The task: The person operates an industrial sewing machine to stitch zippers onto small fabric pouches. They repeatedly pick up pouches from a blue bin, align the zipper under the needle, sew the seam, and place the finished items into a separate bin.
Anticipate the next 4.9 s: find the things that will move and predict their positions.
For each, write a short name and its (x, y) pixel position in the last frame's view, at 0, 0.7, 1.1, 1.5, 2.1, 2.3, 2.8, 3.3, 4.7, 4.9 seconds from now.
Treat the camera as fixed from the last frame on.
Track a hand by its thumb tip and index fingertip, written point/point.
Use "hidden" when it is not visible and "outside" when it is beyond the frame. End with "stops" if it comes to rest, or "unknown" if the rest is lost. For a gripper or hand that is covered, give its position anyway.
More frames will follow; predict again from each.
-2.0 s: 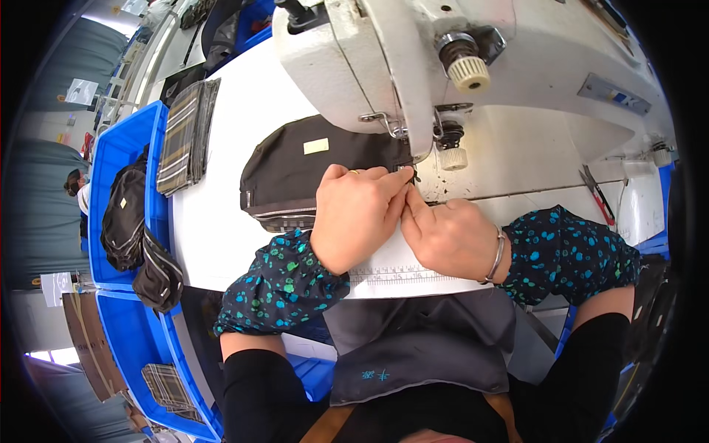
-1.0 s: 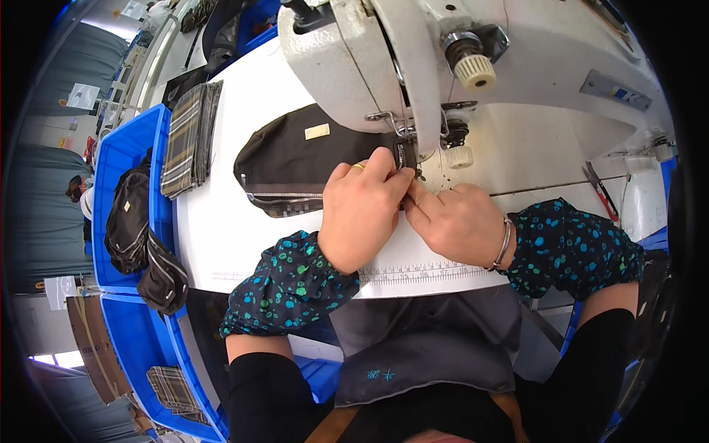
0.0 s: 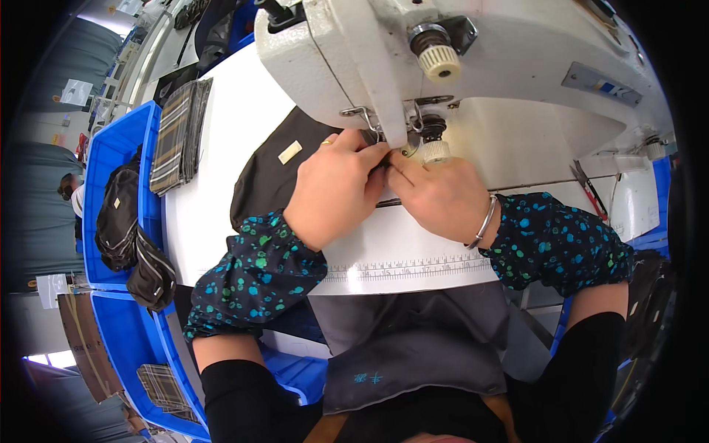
black zippered pouch with plaid lining: (305, 175) (315, 183) (326, 195) (337, 208) (336, 209) (334, 207) (334, 207) (357, 233) (343, 212) (345, 213)
left hand: (376, 174)/(385, 153) (388, 188)/(391, 157) (361, 164)/(352, 158) (373, 182)/(361, 175) (381, 183)/(375, 178) (384, 178)/(377, 173) (348, 176)/(366, 155) (374, 186)/(393, 167) (376, 232)/(400, 214) (377, 232)/(403, 214)
right hand: (407, 188)/(399, 175) (412, 192)/(412, 184) (414, 187)/(417, 182) (415, 185)/(421, 183) (411, 177)/(394, 150) (413, 182)/(399, 160) (409, 198)/(400, 189) (421, 219)/(424, 210) (420, 267)/(421, 247) (420, 272)/(416, 247)

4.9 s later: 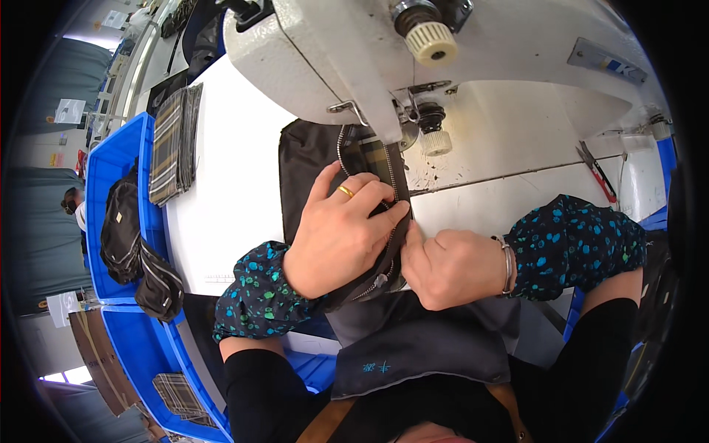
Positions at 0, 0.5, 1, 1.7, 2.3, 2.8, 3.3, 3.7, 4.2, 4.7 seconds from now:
black zippered pouch with plaid lining: (343, 210) (336, 187) (329, 159) (326, 158) (331, 152) (327, 158) (333, 162) (335, 165) (319, 139) (317, 131)
left hand: (378, 227)/(403, 207) (383, 191)/(396, 176) (372, 161)/(386, 141) (297, 111)/(284, 111) (364, 189)/(387, 160) (355, 193)/(385, 175) (378, 216)/(397, 200) (381, 219)/(396, 202) (376, 175)/(389, 160) (369, 183)/(383, 157)
right hand: (425, 266)/(419, 241) (418, 234)/(417, 210) (417, 202)/(406, 179) (412, 194)/(418, 193) (420, 186)/(420, 179) (428, 202)/(419, 182) (417, 246)/(404, 220) (421, 252)/(412, 224) (412, 207)/(402, 185) (411, 200)/(399, 179)

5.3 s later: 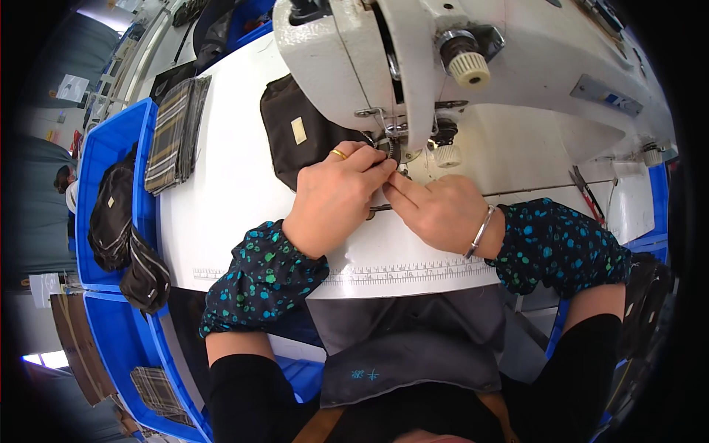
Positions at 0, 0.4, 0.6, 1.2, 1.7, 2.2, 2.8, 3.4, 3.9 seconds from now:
black zippered pouch with plaid lining: (326, 133) (315, 158) (313, 164) (313, 166) (314, 172) (312, 162) (315, 180) (317, 188) (318, 178)
left hand: (364, 183)/(390, 164) (381, 184)/(387, 155) (386, 189)/(386, 158) (375, 197)/(388, 158) (382, 195)/(391, 153) (349, 189)/(363, 173) (368, 202)/(387, 176) (381, 208)/(387, 179) (385, 184)/(396, 162)
right hand: (409, 210)/(396, 187) (410, 190)/(399, 175) (410, 189)/(403, 177) (410, 213)/(396, 197) (412, 207)/(403, 193) (405, 221)/(399, 208) (403, 239)/(400, 224) (406, 240)/(406, 223) (410, 217)/(414, 202)

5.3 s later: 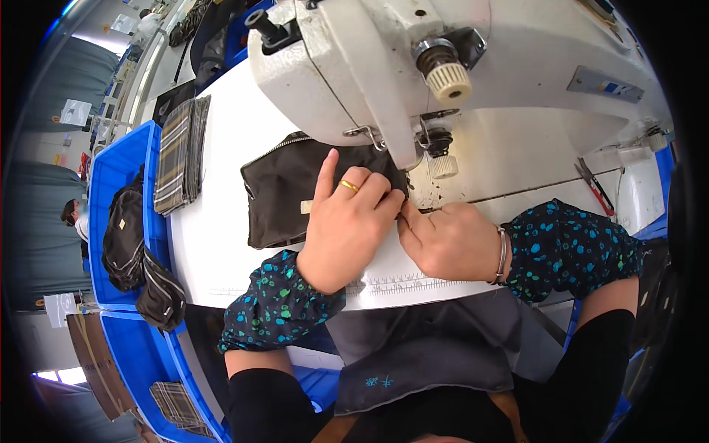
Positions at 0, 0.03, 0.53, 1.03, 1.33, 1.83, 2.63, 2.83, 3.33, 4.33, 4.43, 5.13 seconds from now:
black zippered pouch with plaid lining: (323, 190) (324, 190) (318, 171) (318, 174) (317, 174) (314, 164) (331, 224) (343, 233) (349, 238) (358, 247) (358, 240) (354, 227)
left hand: (384, 213)/(392, 195) (386, 212)/(393, 195) (378, 186)/(392, 168) (378, 189)/(389, 176) (378, 194)/(391, 176) (376, 176)/(384, 157) (366, 209)/(376, 178) (377, 205)/(373, 170) (379, 200)/(387, 175) (399, 223)/(407, 187) (400, 217)/(404, 182) (382, 250)/(404, 220)
right hand: (419, 240)/(411, 218) (418, 240)/(411, 218) (418, 214)/(409, 191) (419, 220)/(407, 194) (417, 229)/(404, 202) (419, 231)/(404, 205) (403, 228)/(398, 210) (409, 234)/(406, 220) (412, 253)/(403, 229) (428, 259)/(421, 234) (426, 251)/(418, 227) (430, 280)/(432, 258)

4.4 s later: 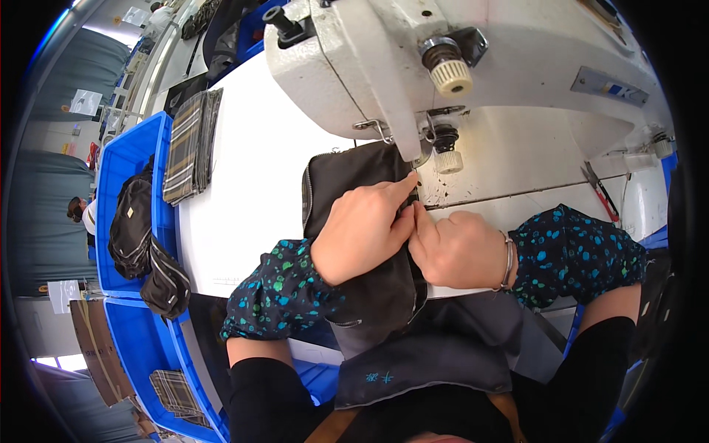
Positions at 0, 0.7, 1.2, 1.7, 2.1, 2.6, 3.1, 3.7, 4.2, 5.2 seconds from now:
black zippered pouch with plaid lining: (363, 235) (360, 221) (359, 219) (355, 198) (350, 168) (347, 159) (349, 163) (351, 166) (352, 166) (344, 139)
left hand: (406, 213)/(411, 179) (386, 245)/(410, 216) (396, 245)/(419, 216) (390, 218)/(414, 193) (383, 180)/(402, 159) (378, 218)/(389, 173) (369, 220)/(392, 203) (374, 222)/(396, 196) (388, 228)/(402, 200) (374, 189)/(396, 170)
right hand: (430, 248)/(424, 224) (434, 277)/(436, 255) (434, 279)/(437, 254) (428, 250)/(429, 229) (425, 210)/(414, 184) (412, 214)/(406, 207) (425, 224)/(421, 213) (425, 236)/(425, 224) (426, 237)/(434, 232) (438, 176)/(449, 181)

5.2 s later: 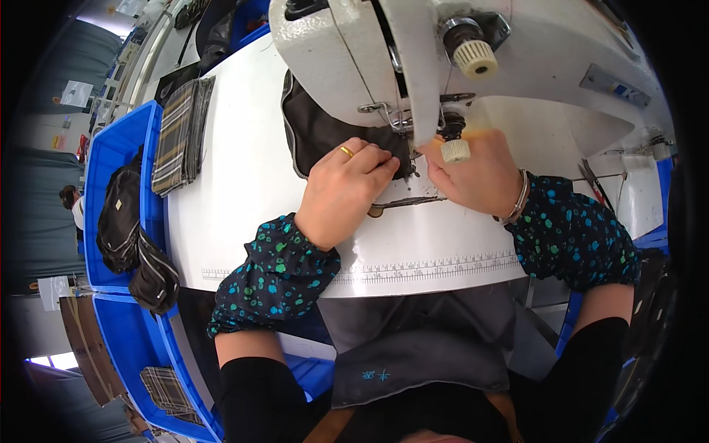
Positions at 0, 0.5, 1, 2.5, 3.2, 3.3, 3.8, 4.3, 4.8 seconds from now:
black zippered pouch with plaid lining: (341, 128) (340, 125) (328, 126) (637, 266) hidden hidden hidden hidden hidden
plaid fabric panel: (176, 135) (176, 135) (176, 135) (176, 135) (176, 135) (176, 135) (178, 132) (176, 129) (311, 207)
left hand: (370, 180)/(393, 161) (376, 175)/(389, 156) (354, 147)/(375, 134) (337, 231)/(340, 211) (361, 245)/(359, 228) (370, 244)/(363, 227) (195, 150)/(190, 155) (180, 152)/(182, 156) (357, 181)/(367, 194)
right hand: (436, 168)/(447, 174) (429, 178)/(430, 177) (429, 171)/(431, 169) (627, 268)/(644, 252) (624, 219)/(628, 206) (572, 212)/(573, 198) (504, 210)/(500, 198) (499, 210)/(496, 198) (442, 236)/(433, 220)

